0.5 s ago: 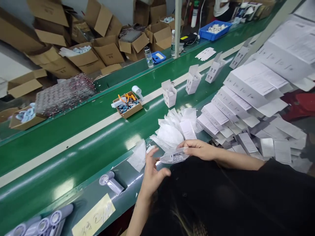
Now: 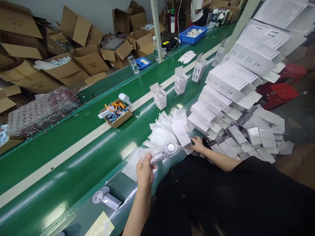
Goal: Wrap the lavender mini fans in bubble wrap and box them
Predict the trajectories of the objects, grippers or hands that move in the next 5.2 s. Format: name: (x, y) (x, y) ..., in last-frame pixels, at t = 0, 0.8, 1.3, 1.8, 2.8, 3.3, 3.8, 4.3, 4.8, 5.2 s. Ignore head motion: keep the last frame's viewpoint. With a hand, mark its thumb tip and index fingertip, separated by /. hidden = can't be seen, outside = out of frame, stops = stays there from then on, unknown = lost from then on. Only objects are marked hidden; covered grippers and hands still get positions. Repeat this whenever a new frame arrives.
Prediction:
lavender mini fan: (164, 153) (142, 149) (124, 127) (129, 115) hidden hidden hidden hidden hidden hidden
lavender mini fan: (107, 199) (107, 199) (107, 199) (107, 199) (144, 161) (159, 141) (163, 151) (167, 160) (177, 161) (175, 158)
bubble wrap pouch: (160, 154) (136, 151) (119, 130) (129, 114) hidden hidden hidden hidden hidden hidden
bubble wrap pouch: (132, 165) (132, 165) (132, 165) (132, 165) (132, 165) (136, 159) (139, 172) (138, 173) (160, 166) (158, 152)
small white product box: hidden (194, 108) (139, 119) (143, 126) (155, 104) stops
left hand: (151, 154)/(151, 154) (129, 153)/(128, 156) (113, 133)/(114, 135) (130, 119)/(129, 119) (132, 165)/(139, 163) (131, 172)/(135, 170) (154, 170)/(154, 170) (143, 177)/(143, 179) (158, 166)/(160, 165) (159, 167)/(161, 165)
right hand: (189, 148)/(191, 139) (204, 121)/(203, 118) (141, 122)/(141, 119) (141, 124)/(138, 122) (131, 154)/(133, 156) (150, 138)/(150, 143) (155, 153)/(153, 152) (158, 165)/(156, 163) (166, 167)/(164, 162) (166, 158)/(168, 154)

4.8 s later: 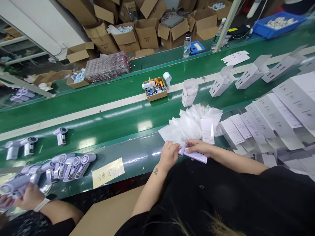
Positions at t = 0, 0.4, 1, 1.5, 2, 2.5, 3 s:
lavender mini fan: (193, 153) (193, 150) (199, 142) (204, 145) (180, 127) (170, 92) (178, 93)
bubble wrap pouch: (180, 148) (183, 136) (200, 140) (201, 140) (179, 126) (168, 90) (179, 90)
small white product box: hidden hidden (236, 130) (236, 130) (247, 127) (205, 111) (177, 100)
left hand: (179, 148)/(180, 148) (179, 149)/(180, 149) (198, 148)/(193, 130) (201, 139)/(197, 139) (172, 121)/(168, 121) (159, 92)/(156, 94) (177, 92)/(179, 91)
right hand: (187, 153)/(184, 148) (189, 145)/(191, 142) (213, 148)/(213, 151) (233, 140)/(238, 144) (241, 144)/(253, 142) unknown

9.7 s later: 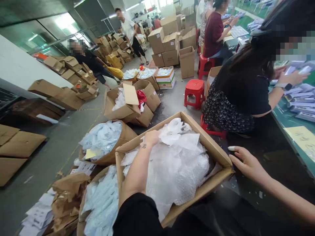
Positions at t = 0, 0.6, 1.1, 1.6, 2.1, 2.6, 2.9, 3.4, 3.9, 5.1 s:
bundle of bubble wrap pouches: (172, 167) (152, 181) (290, 174) outside outside outside outside outside stops
left hand: (159, 138)/(161, 137) (127, 167)/(128, 165) outside/(298, 168) outside outside unknown
right hand: (229, 157)/(227, 149) (188, 153)/(182, 137) unknown

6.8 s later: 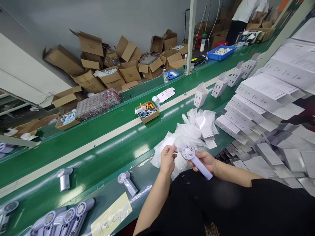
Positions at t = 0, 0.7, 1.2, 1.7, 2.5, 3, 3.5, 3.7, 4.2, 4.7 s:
lavender mini fan: (196, 161) (192, 165) hidden hidden (200, 154) (198, 145) (199, 148) (201, 156) stops
bubble wrap pouch: (181, 146) (178, 158) (180, 155) (182, 152) (185, 130) (184, 125) (187, 131) (190, 137) (191, 141) (198, 155)
left hand: (174, 146)/(173, 150) (178, 149)/(176, 146) (177, 152)/(178, 151) (181, 156)/(182, 156) (188, 147)/(192, 147) (181, 140)/(186, 141) (189, 142)/(189, 138) (192, 146)/(193, 142) (191, 156)/(193, 154) (200, 165)/(196, 151)

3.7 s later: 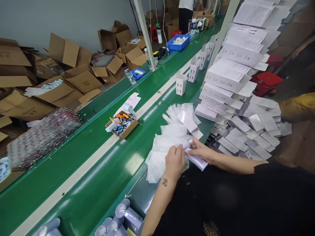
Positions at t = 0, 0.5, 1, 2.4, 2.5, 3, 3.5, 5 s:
lavender mini fan: (195, 157) (195, 160) (196, 164) (136, 128) (135, 131) (147, 121) hidden hidden
lavender mini fan: (129, 214) (129, 214) (129, 214) (129, 214) (129, 214) (129, 214) (129, 214) (183, 154)
bubble wrap pouch: (177, 141) (180, 145) (192, 161) (133, 131) (132, 133) (145, 120) hidden hidden
small white product box: hidden hidden hidden (146, 124) (145, 125) (150, 121) (155, 96) (159, 104)
left hand: (182, 151)/(183, 145) (185, 160)/(186, 157) (197, 171)/(188, 155) (123, 137)/(124, 138) (122, 137)/(123, 139) (153, 122)/(148, 120) (160, 157)/(160, 157) (136, 183)/(136, 180)
right hand: (186, 152)/(187, 143) (191, 152)/(195, 151) (206, 159)/(205, 157) (152, 130)/(150, 127) (151, 130)/(149, 128) (155, 127)/(152, 124) (162, 99)/(157, 94) (179, 155)/(177, 155)

